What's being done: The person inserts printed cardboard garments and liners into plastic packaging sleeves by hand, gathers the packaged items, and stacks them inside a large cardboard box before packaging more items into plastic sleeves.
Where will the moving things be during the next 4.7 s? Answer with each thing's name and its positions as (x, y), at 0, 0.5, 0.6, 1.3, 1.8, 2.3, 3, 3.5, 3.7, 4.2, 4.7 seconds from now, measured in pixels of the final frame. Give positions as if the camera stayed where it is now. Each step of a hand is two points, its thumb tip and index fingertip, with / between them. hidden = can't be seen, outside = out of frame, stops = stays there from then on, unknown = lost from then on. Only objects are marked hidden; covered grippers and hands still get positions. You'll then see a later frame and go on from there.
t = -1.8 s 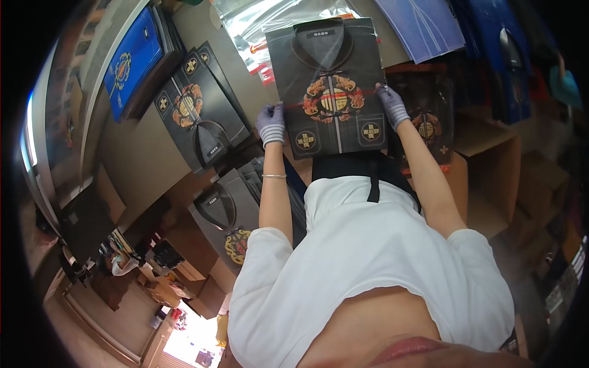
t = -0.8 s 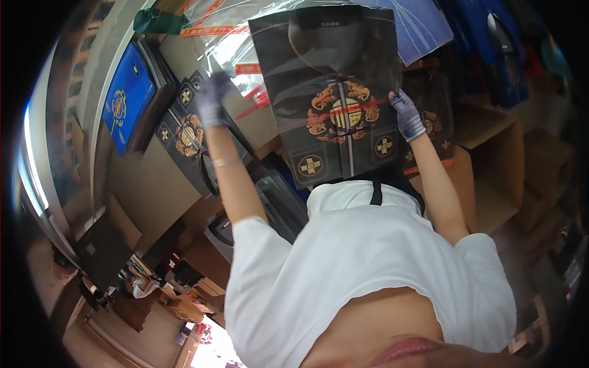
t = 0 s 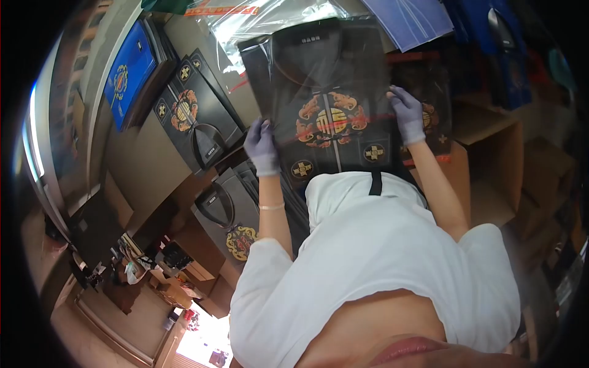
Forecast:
black printed paper shirt: (327, 106) (324, 117) (323, 116) (301, 18) (301, 41) (305, 31) (292, 21) (266, 30) (342, 37) (326, 78) (325, 79)
clear plastic sleeve with red trim: (313, 64) (312, 82) (314, 94) (302, 13) (296, 36) (305, 29) (297, 22) (297, 34) (291, 37) (317, 69) (319, 73)
purple printed paper trousers: (410, 18) (410, 18) (410, 18) (410, 18) (405, 10) (413, 20) (414, 79) (342, 50) (283, 38) (292, 67) (295, 73)
left hand: (266, 124)/(262, 119) (271, 140)/(270, 136) (277, 158)/(276, 154) (343, 116)/(341, 106) (329, 91)/(324, 81) (325, 66)/(324, 63) (330, 37)/(327, 35) (335, 53)/(333, 49) (325, 65)/(322, 60) (300, 120)/(313, 122) (303, 122)/(307, 122)
right hand: (394, 94)/(394, 86) (386, 114)/(385, 109) (388, 132)/(386, 130) (277, 123)/(266, 110) (417, 37)/(418, 57) (431, 51)/(427, 55) (436, 127)/(440, 122) (370, 87)/(364, 84) (315, 63)/(312, 62) (332, 115)/(327, 108) (320, 129)/(316, 121)

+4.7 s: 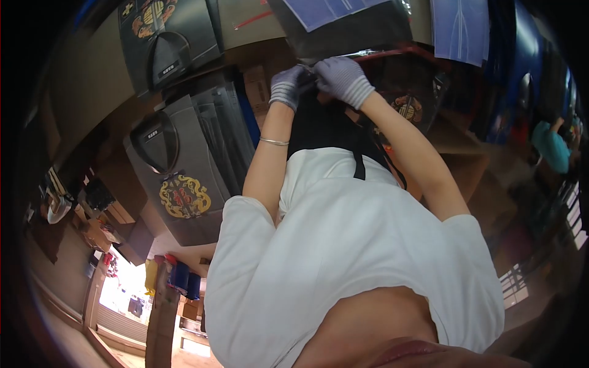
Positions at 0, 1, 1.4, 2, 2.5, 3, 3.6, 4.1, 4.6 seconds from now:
black printed paper shirt: (348, 32) (320, 6) outside (478, 153) (408, 116) (408, 108) (438, 131) stops
clear plastic sleeve with red trim: (345, 23) outside outside (472, 152) (411, 117) (413, 109) (439, 138) stops
purple printed paper trousers: (333, 9) outside outside (413, 83) (410, 125) (425, 108) (432, 156) stops
black printed paper shirt: (161, 29) (161, 29) (161, 29) (161, 29) (161, 29) (158, 16) (384, 52) (469, 67) (458, 62)
left hand: (302, 65)/(306, 67) (228, 37)/(248, 22) (225, 39)/(245, 30) (253, 49)/(265, 44) (240, 61)/(249, 56) (190, 11)/(185, 8) (329, 87)/(338, 90) (263, 8)/outside outside
right hand: (321, 80)/(321, 70) (393, 25)/(387, 26) outside (487, 168)/(482, 160) (404, 95)/(405, 95) (370, 101)/(366, 97) (461, 118)/(427, 102) (449, 134)/(458, 126) (447, 138)/(451, 134)

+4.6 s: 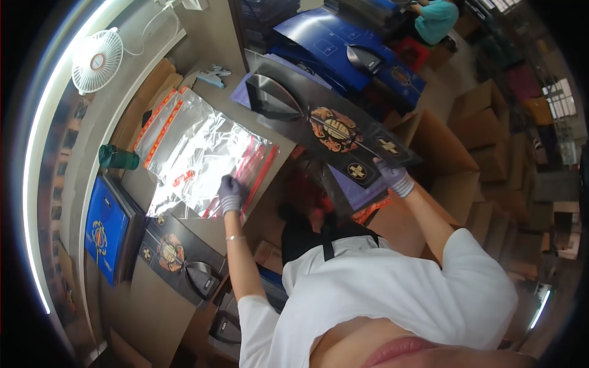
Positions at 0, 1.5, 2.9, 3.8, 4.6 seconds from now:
black printed paper shirt: (322, 122) (345, 175) (302, 170) (278, 182) (288, 203)
clear plastic sleeve with red trim: (202, 170) (208, 177) (224, 169) (218, 151) (278, 196)
left hand: (233, 180)/(232, 180) (226, 194)/(221, 194) (257, 217)/(253, 217) (225, 198)/(228, 200) (286, 268)/(285, 270)
right hand: (376, 162)/(376, 156) (412, 149)/(400, 143) (361, 180)/(355, 175) (269, 121)/(271, 116) (353, 191)/(353, 190)

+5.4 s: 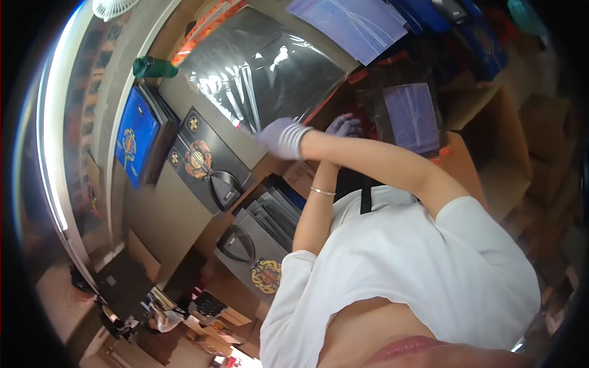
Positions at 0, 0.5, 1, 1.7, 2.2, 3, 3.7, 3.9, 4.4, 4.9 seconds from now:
black printed paper shirt: (267, 74) (273, 67) (276, 56) (293, 97) (298, 104) (298, 109) (280, 103) (272, 96) (348, 116) (420, 115)
clear plastic sleeve with red trim: (262, 72) (268, 64) (276, 55) (279, 90) (291, 100) (291, 107) (272, 100) (266, 91) (345, 112) (424, 113)
purple printed paper trousers: (352, 23) (351, 23) (376, 90) (274, 89) (284, 99) (285, 108) (270, 103) (266, 93) (362, 109) hidden
left hand: (344, 123)/(353, 116) (309, 108)/(304, 102) (306, 74)/(307, 74) (287, 112)/(289, 109) (282, 153)/(293, 149) (284, 156)/(290, 155) (247, 157)/(255, 143) (251, 149)/(257, 140) (268, 153)/(284, 154) (406, 285)/(412, 233)
right hand: (269, 147)/(265, 141) (370, 47)/(372, 59) (403, 134)/(408, 150) (337, 108)/(340, 99) (299, 148)/(295, 142) (473, 78)/(479, 76) (335, 79)/(334, 83) (304, 68)/(307, 64) (422, 120)/(417, 109) (416, 144)/(414, 133)

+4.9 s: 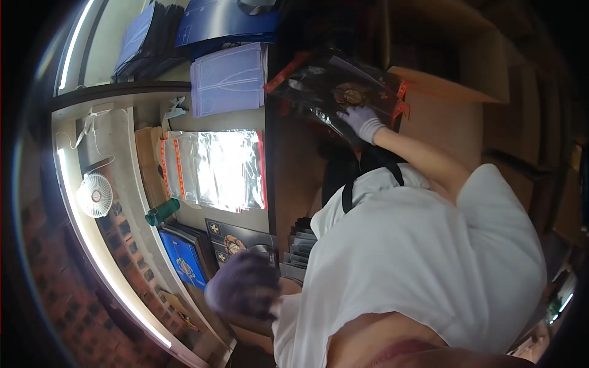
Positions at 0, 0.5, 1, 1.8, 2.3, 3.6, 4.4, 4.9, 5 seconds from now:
black printed paper shirt: (336, 95) (347, 90) stops
black printed paper shirt: (241, 245) (241, 245) (241, 245) (241, 245) (241, 245) (241, 245) (241, 245) (239, 251) (232, 254)
left hand: (267, 293)/(265, 254) (224, 353)/(210, 322) (163, 347)/(152, 333) unknown
right hand: (351, 121)/(342, 114) (450, 299)/(444, 296) outside unknown

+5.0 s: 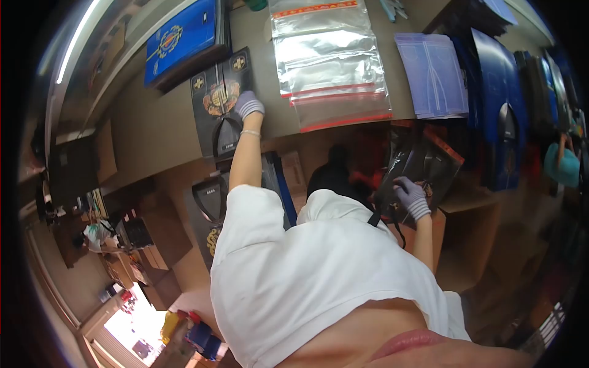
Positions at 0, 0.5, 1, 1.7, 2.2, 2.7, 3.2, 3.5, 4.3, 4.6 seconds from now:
black printed paper shirt: (224, 106) (386, 109) (444, 119) (439, 161) (395, 153) (441, 168) (395, 176) (398, 184) (402, 158) (402, 154)
clear plastic sleeve with red trim: (331, 66) (327, 62) (324, 58) (330, 56) (330, 58) (328, 50) (330, 51) (333, 48) (328, 52) (327, 55)
left hand: (250, 98)/(247, 100) (332, 134)/(338, 134) (339, 123)/(341, 116) (346, 88)/(346, 92) (339, 79)/(338, 81) (330, 69)/(325, 66) (341, 82)/(340, 81) (324, 78)/(324, 73) (342, 93)/(338, 88) (343, 110)/(334, 95)
right hand: (396, 187)/(397, 182) (479, 157)/(440, 138) (452, 188)/(453, 181) (436, 230)/(443, 225) (409, 206)/(412, 194) (452, 217)/(452, 211) (418, 199)/(411, 190) (428, 205)/(422, 195) (422, 194)/(419, 193) (422, 193)/(419, 191)

